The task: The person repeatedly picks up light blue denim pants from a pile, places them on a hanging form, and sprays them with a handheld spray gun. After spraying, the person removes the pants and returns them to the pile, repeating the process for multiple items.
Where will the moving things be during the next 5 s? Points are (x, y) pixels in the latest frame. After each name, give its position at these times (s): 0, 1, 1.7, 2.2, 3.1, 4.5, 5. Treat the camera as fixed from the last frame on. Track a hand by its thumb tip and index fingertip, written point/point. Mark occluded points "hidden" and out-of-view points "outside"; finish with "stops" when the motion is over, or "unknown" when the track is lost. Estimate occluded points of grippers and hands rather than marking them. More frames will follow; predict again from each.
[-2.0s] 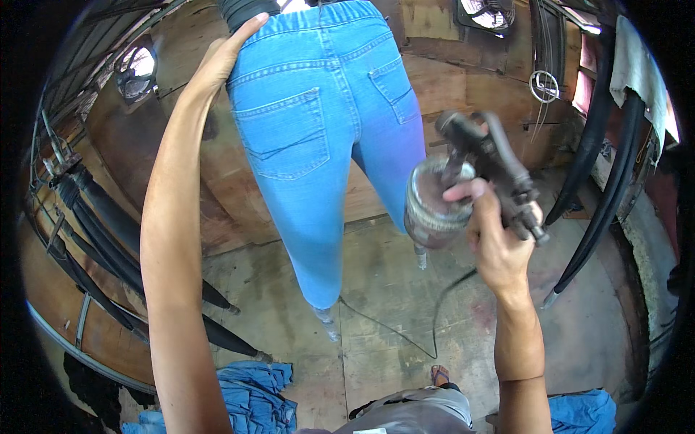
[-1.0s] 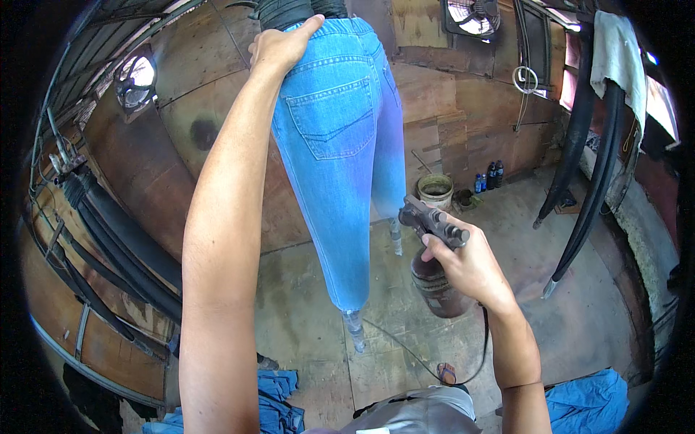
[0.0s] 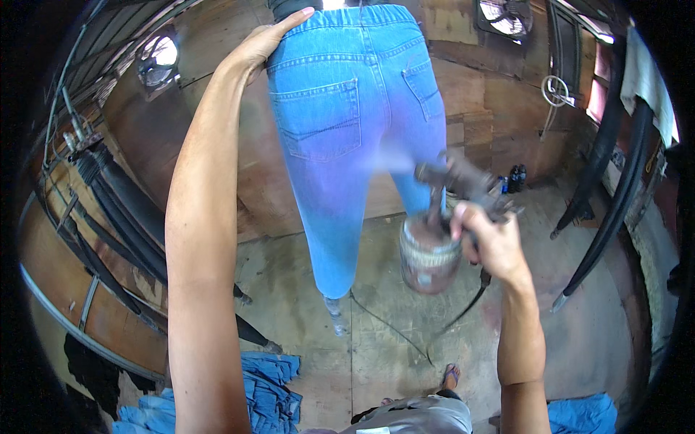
light blue denim pants: (358, 136) (376, 133) (376, 133) (376, 133) (414, 130) (366, 159) (365, 152)
metal spray gun with canister: (447, 217) (553, 219) (536, 192) (560, 178) stops
black two-legged pants form: (358, 125) (371, 115) (371, 115) (371, 115) (421, 111) (360, 145) (354, 146)
left hand: (311, 13)/(300, 32) (538, 29)/(507, 16) (547, 132)/(539, 142) (392, 334)/(391, 335) (353, 270)/(360, 279) (335, 294)/(342, 294) (343, 303)/(348, 308)
right hand: (465, 207)/(456, 222) (560, 217)/(554, 189) (545, 178)/(538, 176) (576, 211)/(581, 199) (476, 237)/(469, 239) (479, 255)/(475, 256) (456, 256)/(452, 256)

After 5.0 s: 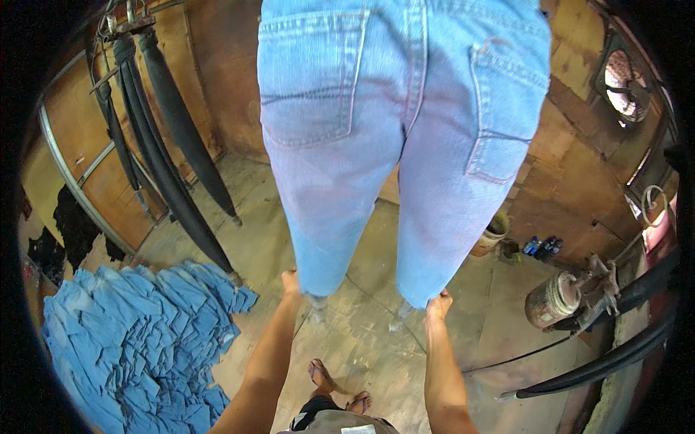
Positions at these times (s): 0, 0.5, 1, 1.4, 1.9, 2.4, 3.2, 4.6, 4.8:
light blue denim pants: (402, 130) (417, 128) (443, 163) (418, 261) (338, 371) (233, 396) (179, 423) hidden hidden
black two-legged pants form: (402, 119) (421, 120) (488, 171) stops
left hand: (303, 263)/(305, 269) (320, 235)/(321, 244) (340, 239)/(339, 250) (347, 295)/(347, 306) (296, 384)/(296, 390) outside (177, 393)/(185, 393) (202, 380)/(201, 379) (208, 380)/(206, 383)
right hand: (433, 287)/(430, 283) (431, 256)/(432, 255) (433, 255)/(438, 249) (418, 329)/(418, 328) (344, 410)/(342, 414) (320, 428)/outside (215, 377)/(228, 376) outside outside

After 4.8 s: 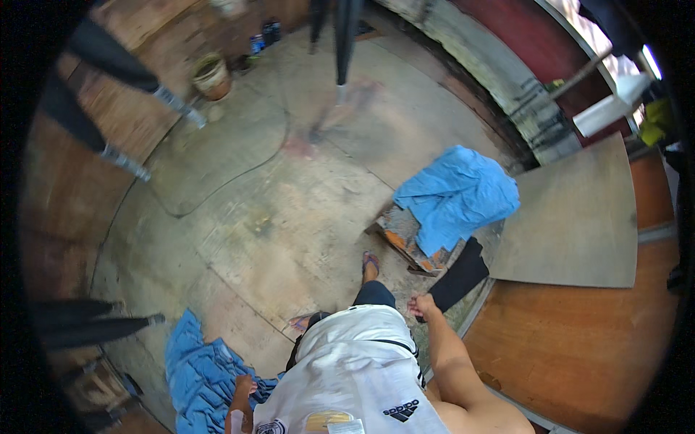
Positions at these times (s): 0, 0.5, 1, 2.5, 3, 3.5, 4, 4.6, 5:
light blue denim pants: (458, 195) (453, 196) (461, 182) (265, 249) (253, 208) (228, 206) (257, 234) (222, 251) (147, 250)
left hand: (249, 372)/(254, 376) (327, 258)/(327, 260) (300, 293)/(295, 297) (237, 243)/(245, 256) (243, 228)/(242, 233) (217, 232)/(222, 236) (258, 230)/(259, 233) (206, 279)/(215, 281) (126, 253)/(134, 259)
right hand: (415, 294)/(410, 295) (499, 196)/(507, 202) (493, 178)/(498, 176) (286, 219)/(290, 220) (257, 167)/(255, 168) (246, 179)/(236, 172) (273, 194)/(277, 195) (212, 222)/(211, 220) (156, 191)/(160, 193)

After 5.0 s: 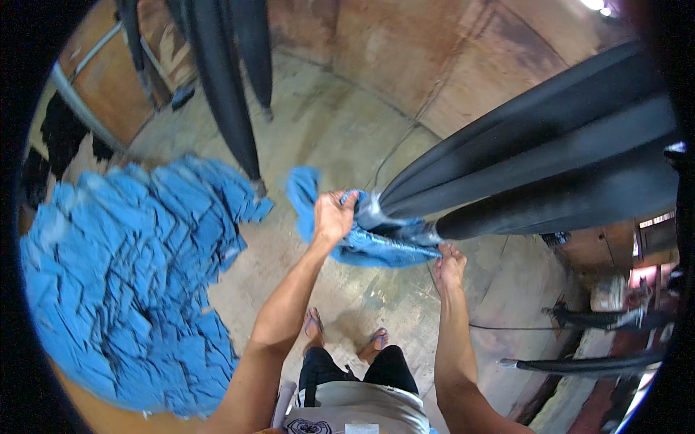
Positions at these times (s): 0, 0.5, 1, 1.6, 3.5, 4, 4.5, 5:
light blue denim pants: (364, 237) (468, 296) (635, 220) (651, 150) (651, 126) (672, 173) hidden (641, 160)
metal spray gun with canister: (619, 298) (619, 298) (619, 298) (619, 298) (619, 298) (619, 298) (632, 289) (644, 327)
black two-legged pants form: (543, 163) (543, 163) (543, 163) (543, 163) (596, 97) (597, 105) (599, 117) (566, 97)
left hand: (355, 198)/(346, 207) (443, 240)/(440, 248) (600, 81)/(600, 95) unknown
right hand: (440, 242)/(437, 246) (509, 287)/(506, 297) (659, 197)/(653, 202) unknown

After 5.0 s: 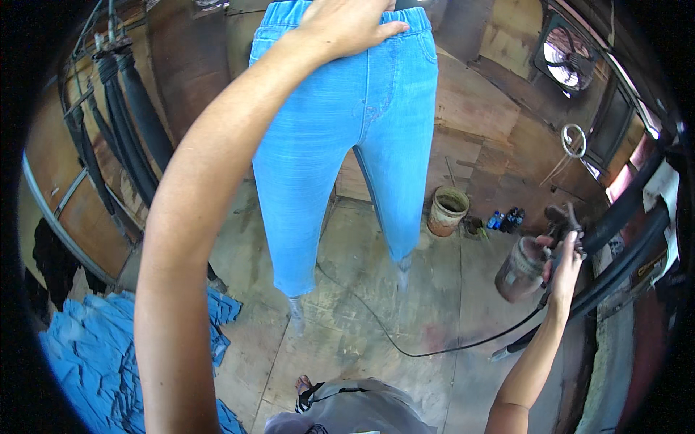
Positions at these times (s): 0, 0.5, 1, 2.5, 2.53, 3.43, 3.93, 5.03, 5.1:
light blue denim pants: (347, 141) (349, 134) (334, 129) (352, 140) (354, 138) (335, 118) (335, 143) (369, 112) (366, 113)
metal spray gun with canister: (538, 257) (422, 287) (424, 262) (362, 295) (364, 295) (398, 329) (491, 236) (441, 276) (444, 252)
black two-legged pants form: (347, 130) (356, 119) (341, 121) (359, 131) (361, 129) (340, 109) (337, 126) (371, 102) (369, 104)
left hand: (398, 27)/(377, 14) (417, 32)/(399, 27) (390, 26)/(373, 15) (419, 36)/(403, 29) (420, 35)/(407, 30) (380, 18)/(353, 10) outside outside outside
right hand: (570, 231)/(551, 230) (432, 262)/(439, 250) (428, 240)/(431, 234) (348, 259)/(359, 253) (346, 262)/(359, 258) (400, 306)/(405, 300) (511, 237)/(522, 208) (446, 243)/(454, 223) (450, 234)/(463, 209)

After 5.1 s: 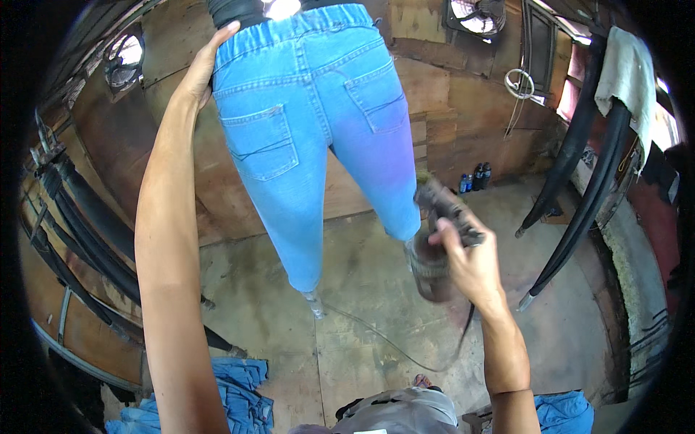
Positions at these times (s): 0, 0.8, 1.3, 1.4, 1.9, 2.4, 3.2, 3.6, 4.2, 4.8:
light blue denim pants: (320, 141) (285, 165) (300, 163) (304, 163) (298, 162) (303, 149) (307, 146) (307, 146) (307, 146) (262, 152)
metal spray gun with canister: (439, 239) (404, 221) (404, 251) (412, 241) (396, 245) (384, 329) (512, 239) (502, 190) (502, 183) (502, 183)
black two-legged pants form: (318, 130) (282, 155) (298, 153) (303, 153) (296, 151) (300, 138) (300, 126) (300, 126) (300, 126) (255, 143)
left hand: (235, 24)/(240, 36) (251, 12)/(248, 28) (281, 6)/(244, 32) (286, 5)/(246, 31) (252, 10)/(257, 23) (236, 23)/(241, 46) (504, 0)/outside (496, 117)/(485, 138) (340, 327)/(344, 326) (269, 285)/(281, 292)
right hand: (442, 222)/(443, 194) (437, 223)/(419, 217) (425, 243)/(412, 242) (439, 243)/(419, 252) (415, 242)/(404, 215) (374, 315)/(363, 295) (512, 231)/(511, 204) (507, 167)/(499, 169) (495, 220)/(504, 206) (387, 252)/(380, 257)

